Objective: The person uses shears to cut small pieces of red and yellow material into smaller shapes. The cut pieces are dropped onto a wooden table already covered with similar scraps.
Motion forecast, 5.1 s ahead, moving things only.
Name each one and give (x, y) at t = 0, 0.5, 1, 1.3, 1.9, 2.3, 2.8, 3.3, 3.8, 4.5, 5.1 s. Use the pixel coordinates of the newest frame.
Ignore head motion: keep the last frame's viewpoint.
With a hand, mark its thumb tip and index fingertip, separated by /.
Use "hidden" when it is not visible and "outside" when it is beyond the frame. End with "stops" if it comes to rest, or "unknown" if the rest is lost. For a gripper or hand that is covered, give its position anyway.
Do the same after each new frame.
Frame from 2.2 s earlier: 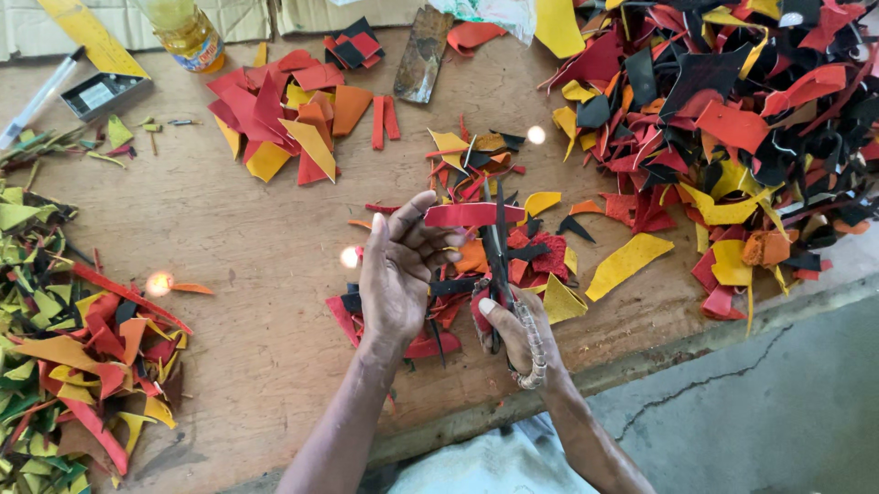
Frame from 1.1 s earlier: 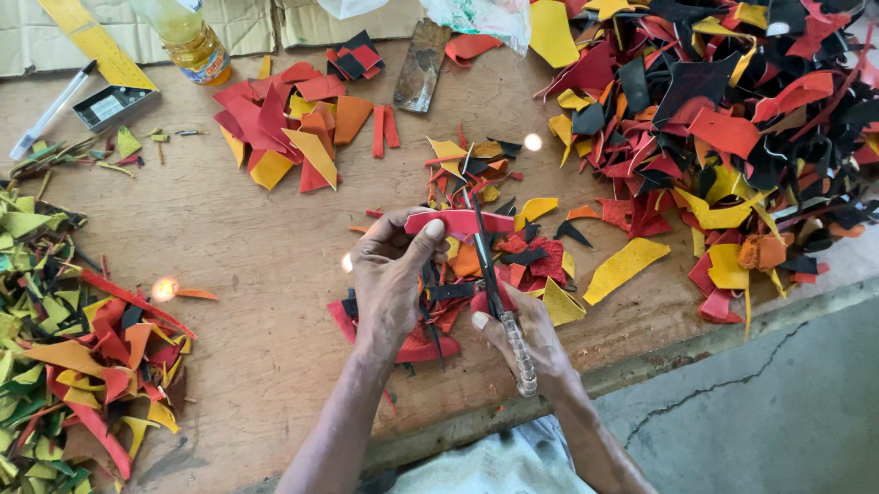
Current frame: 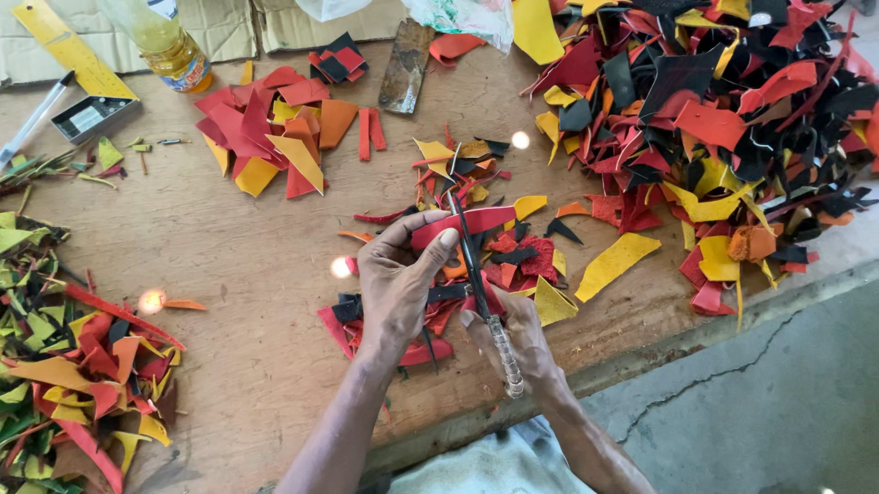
metal shears with wrapped handles: (479, 294) (478, 299) (463, 322) (484, 312) (472, 304) (468, 300) (468, 299) (470, 298) (472, 294) (473, 298) (514, 301)
tapered red leather piece: (460, 225) (460, 232) (381, 200) (313, 154) (416, 206) (431, 205) (431, 205) (436, 204) (444, 210) (449, 222) (496, 253)
left hand: (452, 236)/(445, 215) (452, 239)/(437, 242) (399, 194)/(386, 194) (320, 171)/(292, 139) (413, 216)/(402, 192) (431, 223)/(419, 194) (433, 224)/(420, 188) (437, 222)/(427, 187) (443, 234)/(432, 197) (449, 242)/(439, 207) (490, 271)/(491, 238)
right hand: (463, 314)/(471, 317) (465, 321)/(475, 333) (452, 346)/(470, 354) (473, 341)/(484, 348) (453, 335)/(462, 339) (445, 323)/(458, 324) (450, 320)/(458, 326) (455, 320)/(468, 336) (447, 311)/(457, 315) (457, 315)/(469, 335) (486, 320)/(492, 343)

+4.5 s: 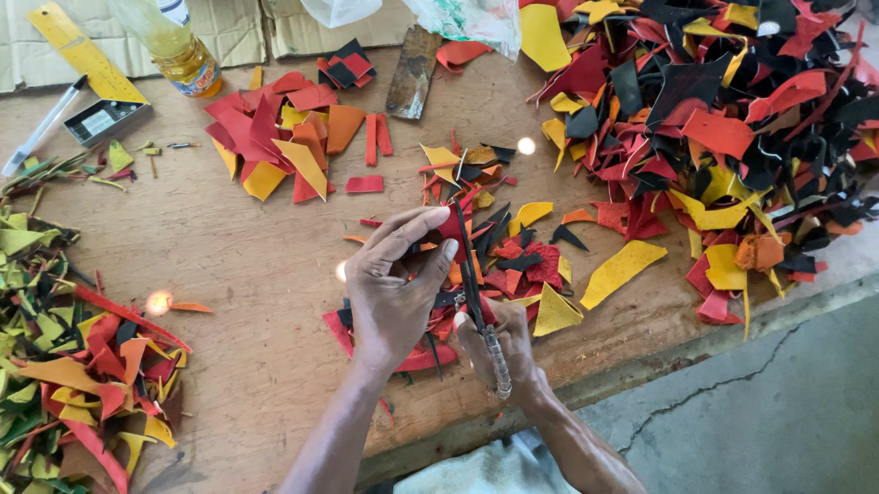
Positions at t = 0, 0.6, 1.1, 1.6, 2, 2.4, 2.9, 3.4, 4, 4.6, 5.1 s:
metal shears with wrapped handles: (475, 302) (517, 304) (536, 297) (540, 293) (542, 294) (541, 290) (528, 295) (518, 313) (489, 320) (470, 313) (472, 314)
tapered red leather piece: (452, 225) (499, 256) (358, 172) hidden hidden hidden hidden hidden hidden hidden hidden
small red leather rectangle: (364, 184) (364, 184) (364, 174) (356, 156) (350, 140) stops
pointed ochre-yellow leather piece: (441, 161) (441, 161) (441, 161) (441, 161) (465, 178) (455, 220) (432, 229) (412, 227) (405, 231) stops
left hand: (452, 246)/(442, 210) (493, 275)/(494, 242) (369, 175)/(362, 153) (362, 159)/(385, 124) (445, 191)/(442, 179) (435, 229)/(438, 221) (430, 247)/(419, 223) (412, 240)/(393, 196) (409, 237)/(375, 198) (410, 237)/(400, 220) (417, 246)/(409, 233)
right hand: (459, 318)/(471, 338) (488, 324)/(494, 347) (513, 319)/(517, 334) (518, 315)/(518, 326) (519, 313)/(519, 324) (521, 313)/(520, 326) (507, 314)/(509, 325) (498, 343)/(503, 340) (468, 349)/(484, 344) (445, 336)/(460, 333) (453, 330)/(465, 336)

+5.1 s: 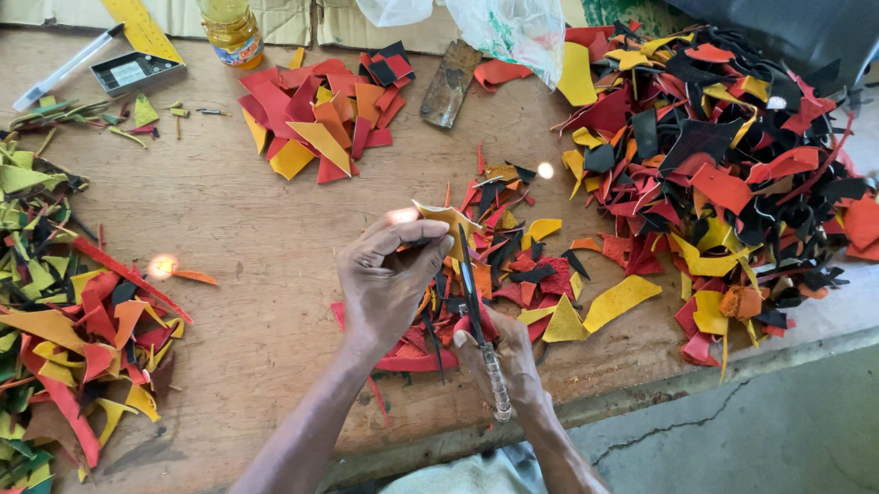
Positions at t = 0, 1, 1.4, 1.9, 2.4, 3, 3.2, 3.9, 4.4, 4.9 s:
metal shears with wrapped handles: (477, 320) (479, 318) (480, 312) (481, 305) (485, 302) (555, 312) (566, 313) (583, 323) (590, 328) (581, 333)
pointed ochre-yellow leather piece: (448, 224) (456, 226) (460, 229) (462, 237) (471, 249) (433, 236) (341, 143) (336, 138) stops
left hand: (448, 244)/(443, 229) (452, 242)/(446, 223) (456, 246)/(451, 227) (464, 251)/(460, 230) (470, 260)/(462, 235) (438, 231)/(420, 195) (359, 158)/(310, 120) (464, 253)/(467, 245) (482, 296)/(490, 273) (561, 289)/(562, 254)
right hand: (457, 332)/(466, 340) (461, 332)/(471, 351) (454, 326)/(463, 336) (464, 320)/(468, 338) (463, 315)/(468, 328) (528, 329)/(526, 337) (538, 327)/(533, 338) (556, 331)/(548, 332) (563, 328)/(552, 333) (554, 342)/(546, 347)

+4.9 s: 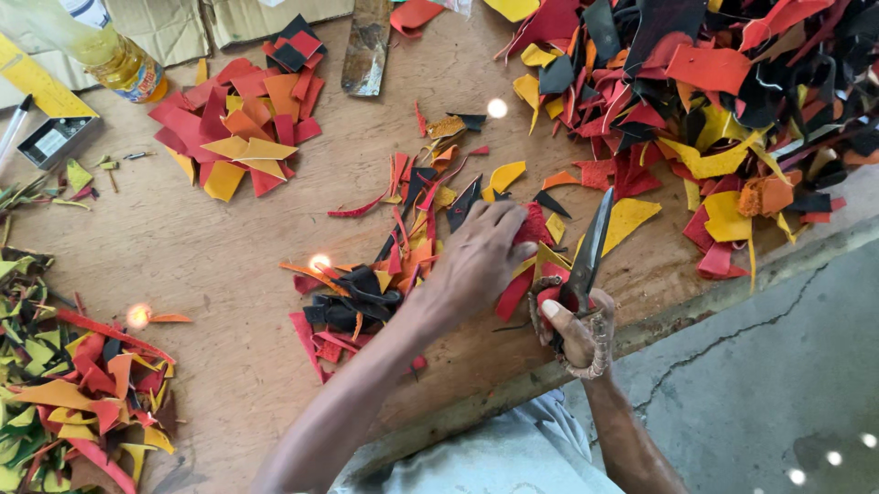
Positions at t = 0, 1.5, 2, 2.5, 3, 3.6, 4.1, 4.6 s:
metal shears with wrapped handles: (577, 287) (576, 282) (522, 296) (553, 279) (577, 289) (585, 313) (606, 314) (594, 309)
long yellow leather strip: (626, 221) (626, 221) (626, 221) (626, 221) (626, 221) (626, 221) (615, 203) outside
straight red leather strip: hidden (472, 330) (448, 275) (460, 274) hidden hidden hidden hidden
wide textured red leather scrap: (532, 225) (497, 246) (497, 246) (497, 246) (508, 223) hidden hidden (468, 292)
left hand: (536, 249)/(528, 209) (454, 319)/(446, 276) (404, 258)/(398, 246) (416, 278)/(427, 250) (488, 201)/(527, 175) (568, 251)/(577, 227) (579, 234)/(576, 228) (503, 73)/(475, 28)
right hand: (549, 304)/(542, 310) (549, 300)/(540, 297) (505, 322)/(508, 324) (531, 299)/(524, 301) (551, 303)/(537, 312) (552, 323)/(550, 324) (571, 321)/(563, 322) (562, 320)/(549, 322)

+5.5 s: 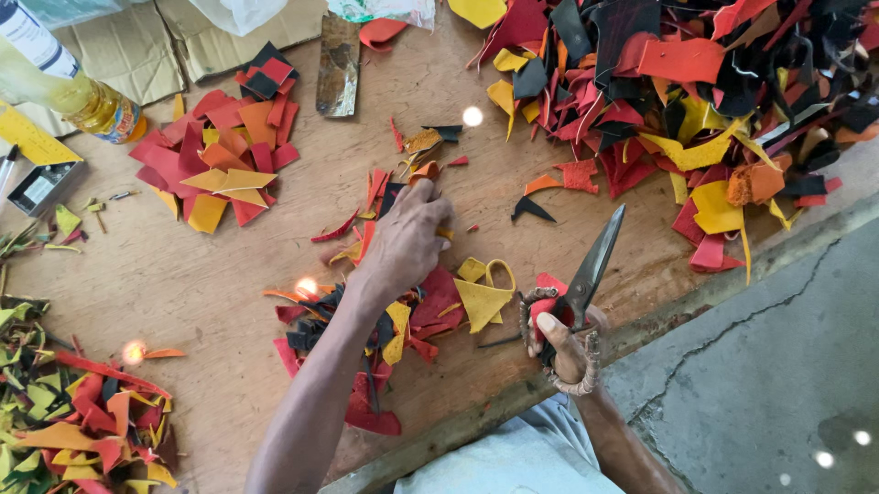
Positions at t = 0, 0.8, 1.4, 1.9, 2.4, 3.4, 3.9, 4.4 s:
metal shears with wrapped handles: (575, 301) (573, 301) (584, 306) (571, 306) (490, 335) (469, 320) (479, 309) (480, 300)
yellow leather triangle: (481, 302) (481, 302) (489, 324) (404, 276) (350, 263) (350, 306) (350, 298) (336, 265)
narrow yellow leather scrap: (444, 232) (419, 261) hidden hidden hidden hidden hidden hidden
left hand: (447, 245)/(444, 224) (420, 248)/(423, 222) (483, 325)/(486, 304) (435, 289)/(407, 274) (387, 264)/(366, 231) (396, 296)/(389, 266) (393, 293)/(390, 257) (372, 267)/(360, 239)
right hand: (544, 315)/(534, 309) (543, 315)/(534, 307) (552, 324)/(539, 308) (541, 323)/(534, 317) (488, 383)/(488, 371) (449, 347)/(464, 333) (460, 329)/(471, 334) (462, 327)/(470, 330)

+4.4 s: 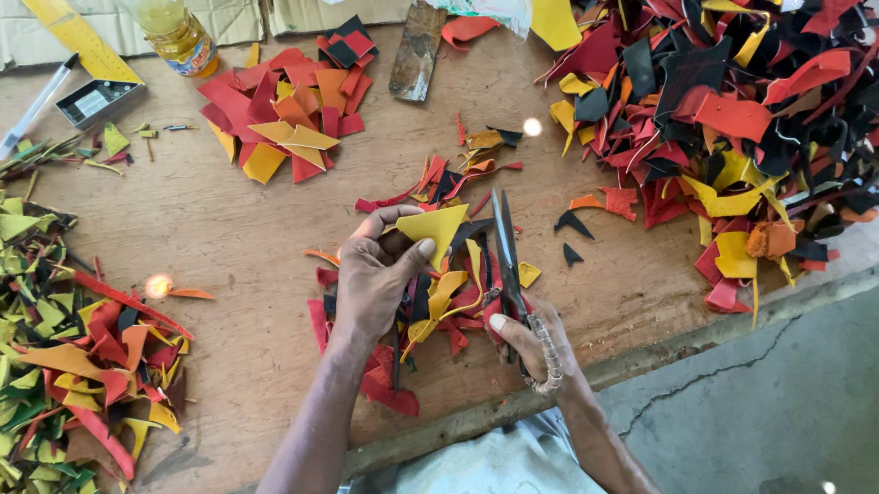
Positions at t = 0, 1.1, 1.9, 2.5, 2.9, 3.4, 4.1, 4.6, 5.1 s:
metal shears with wrapped handles: (514, 296) (518, 292) (504, 303) (499, 311) (500, 308) (509, 297) (487, 305) stops
yellow leather triangle: (435, 229) (429, 224) (413, 211) (401, 218) (408, 217) (425, 228) (419, 239) (427, 225) (437, 231)
left hand: (429, 243)/(420, 214) (426, 242)/(411, 207) (400, 225)/(398, 201) (409, 229)/(399, 208) (417, 230)/(407, 199) (435, 251)/(403, 208) (413, 240)/(397, 241) (441, 252)/(423, 205) (444, 252)/(424, 208)
right hand: (493, 319)/(497, 324) (498, 319)/(499, 323) (488, 331)/(491, 326) (484, 338)/(494, 342) (487, 336)/(489, 330) (499, 335)/(487, 327) (472, 335)/(463, 330) (458, 343)/(464, 332) (450, 331)/(464, 331)

